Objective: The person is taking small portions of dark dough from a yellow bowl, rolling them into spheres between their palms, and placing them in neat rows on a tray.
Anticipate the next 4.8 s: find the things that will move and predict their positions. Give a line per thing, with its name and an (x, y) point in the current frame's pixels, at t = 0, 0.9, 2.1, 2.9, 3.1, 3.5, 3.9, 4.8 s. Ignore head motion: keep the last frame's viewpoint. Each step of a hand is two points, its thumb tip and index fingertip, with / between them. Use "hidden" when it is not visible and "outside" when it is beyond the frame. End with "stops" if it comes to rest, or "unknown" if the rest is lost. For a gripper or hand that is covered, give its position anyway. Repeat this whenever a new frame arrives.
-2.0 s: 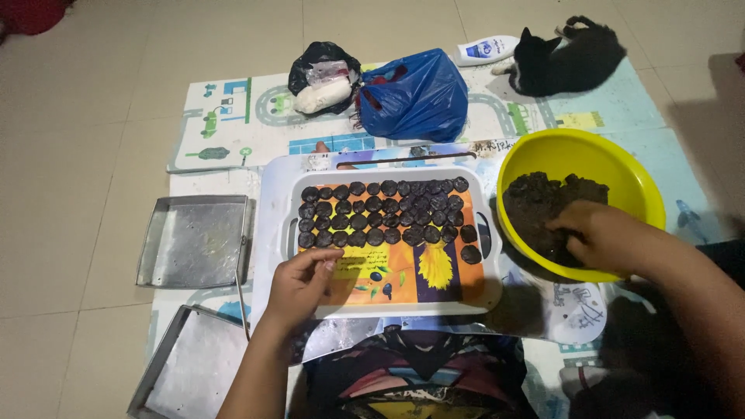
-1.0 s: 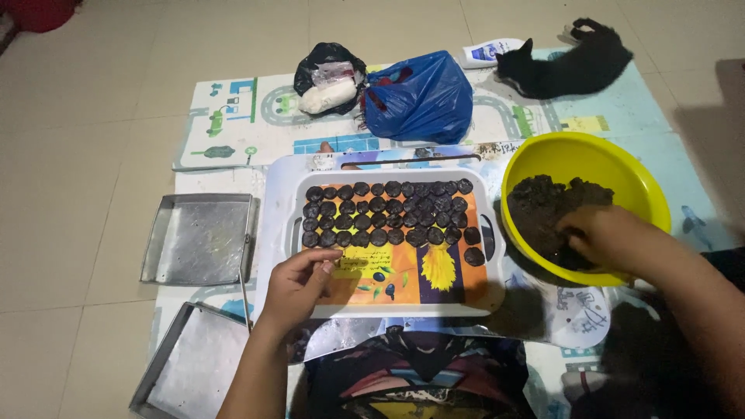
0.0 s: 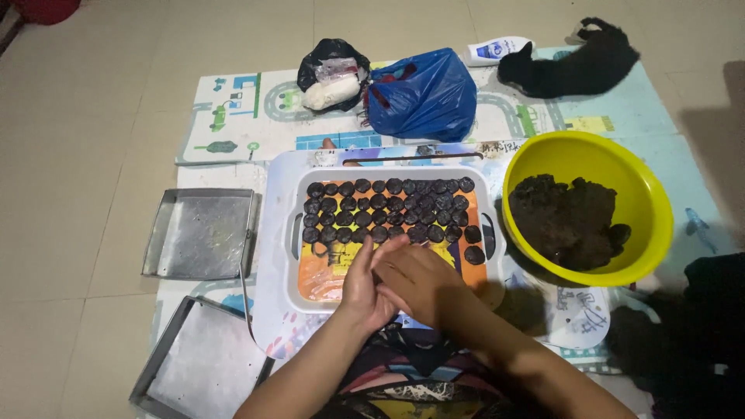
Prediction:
small dark dough piece: (509, 231) (391, 274) hidden hidden (379, 276) (380, 276) hidden hidden
left hand: (365, 237)/(403, 236) (360, 239)/(384, 270) (338, 194)/(405, 179) (397, 215)/(433, 194) (341, 188)/(399, 165) (346, 185)/(390, 167) (398, 197)/(458, 190) (344, 201)/(409, 171)
right hand: (372, 287)/(374, 266) (386, 274)/(391, 260) (361, 293)/(340, 244) (358, 282)/(347, 203) (357, 298)/(343, 227) (348, 301)/(337, 213) (345, 299)/(333, 204) (337, 285)/(328, 196)

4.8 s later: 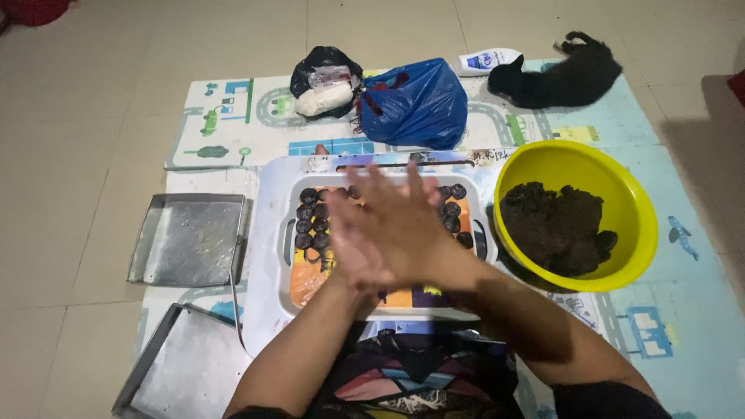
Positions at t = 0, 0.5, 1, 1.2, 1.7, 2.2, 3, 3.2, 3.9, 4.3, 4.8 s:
left hand: (340, 198)/(405, 170) (388, 203)/(451, 199) (339, 189)/(423, 182) (406, 219)/(455, 209) (334, 191)/(406, 183) (333, 195)/(390, 184) (403, 199)/(407, 187) (395, 193)/(405, 190) (399, 200)/(401, 199) stops
right hand: (332, 284)/(325, 194) (331, 308)/(307, 228) (337, 331)/(305, 263) (328, 328)/(301, 236) (334, 317)/(307, 240) (344, 279)/(335, 190) (395, 215)/(395, 179) (395, 208)/(396, 186) (393, 210)/(394, 185) stops

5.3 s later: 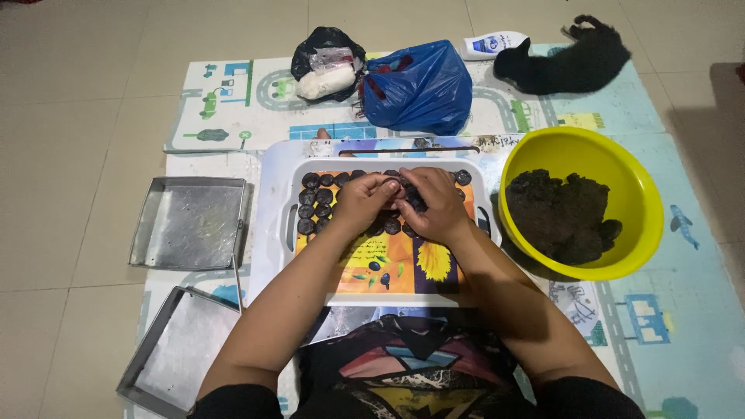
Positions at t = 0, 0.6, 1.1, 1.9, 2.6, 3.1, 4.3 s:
left hand: (392, 183)/(396, 181) (392, 184)/(393, 182) (392, 183)/(394, 183) (399, 190)/(397, 179) (400, 194)/(402, 183) (398, 192)/(399, 177) (401, 197)/(401, 194)
right hand: (397, 202)/(399, 168) (397, 203)/(399, 168) (397, 204)/(398, 169) (407, 193)/(404, 181) (406, 195)/(407, 187) (406, 196)/(405, 182) (413, 190)/(404, 181)

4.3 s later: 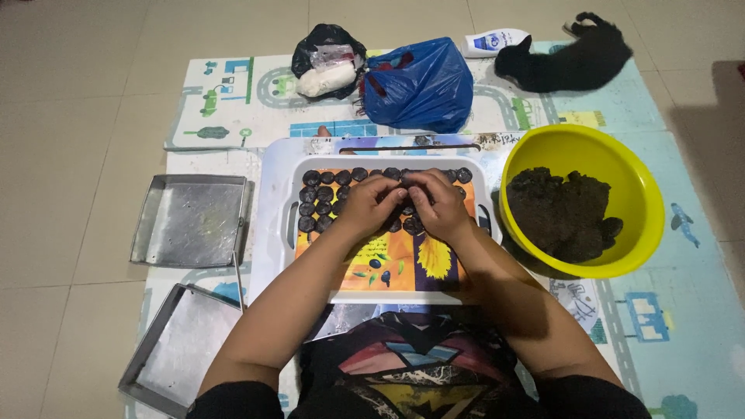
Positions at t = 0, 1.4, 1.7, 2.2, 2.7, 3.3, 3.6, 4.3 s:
small dark dough piece: (405, 189) (444, 242) stops
left hand: (403, 194)/(403, 192) (407, 209)/(396, 176) stops
right hand: (414, 187)/(406, 178) (440, 251)/(448, 241) (436, 252)/(449, 241) (546, 238)/(555, 199) (544, 249)/(545, 212) (549, 242)/(549, 229) (548, 243)/(551, 234) (554, 237)/(548, 230)

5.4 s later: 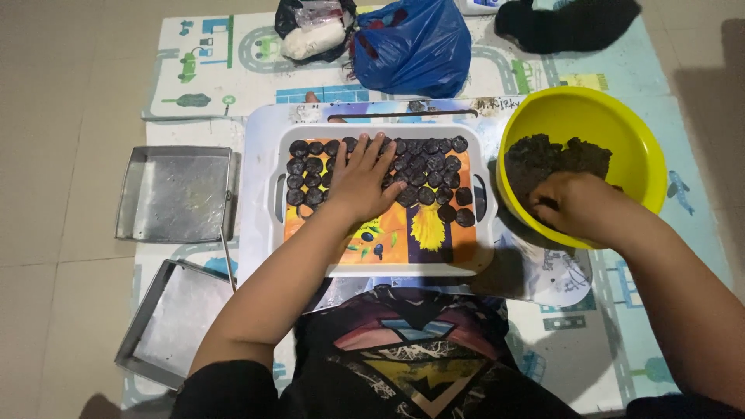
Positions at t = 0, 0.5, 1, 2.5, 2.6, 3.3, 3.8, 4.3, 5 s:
small dark dough piece: hidden hidden (575, 171) hidden hidden (386, 169) (387, 166) (389, 163) hidden
left hand: (401, 184)/(390, 145) (401, 184)/(390, 144) (402, 185)/(389, 141) (385, 204)/(394, 192) (384, 209)/(392, 189) (379, 173)/(384, 165) (374, 158)/(377, 154) (383, 157)/(387, 159) (388, 163)/(388, 176)
right hand: (543, 213)/(536, 210) (545, 218)/(537, 213) (584, 176)/(576, 161) (390, 210)/(382, 199) (391, 210)/(383, 200) (398, 174)/(388, 156) (382, 169)/(379, 146) (378, 172)/(385, 147) (384, 174)/(379, 152)

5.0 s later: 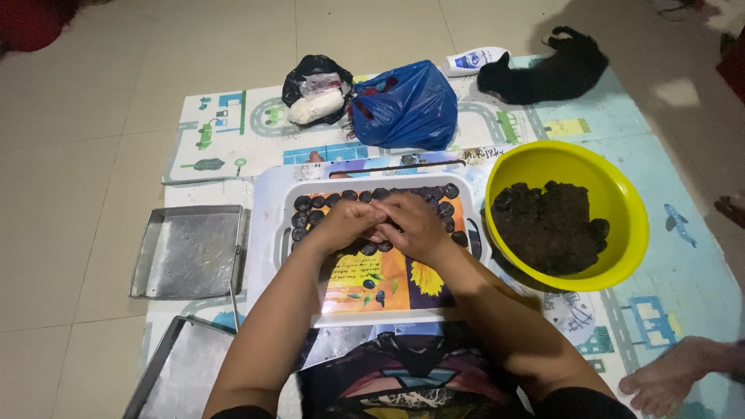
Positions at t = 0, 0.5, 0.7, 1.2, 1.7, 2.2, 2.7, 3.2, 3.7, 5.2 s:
left hand: (383, 213)/(385, 225) (390, 215)/(387, 228) (394, 220)/(394, 232) (389, 221)/(390, 230) (388, 219)/(387, 227) (388, 217)/(387, 223) (379, 209)/(383, 215) (385, 217)/(386, 201) (382, 216)/(382, 204) (381, 203)/(382, 193)
right hand: (379, 224)/(374, 205) (382, 224)/(376, 205) (382, 223)/(376, 205) (383, 225)/(376, 204) (380, 229)/(378, 204) (380, 227)/(376, 200) (382, 223)/(378, 195) (390, 216)/(382, 203) (391, 212)/(389, 197) (388, 212)/(387, 196)

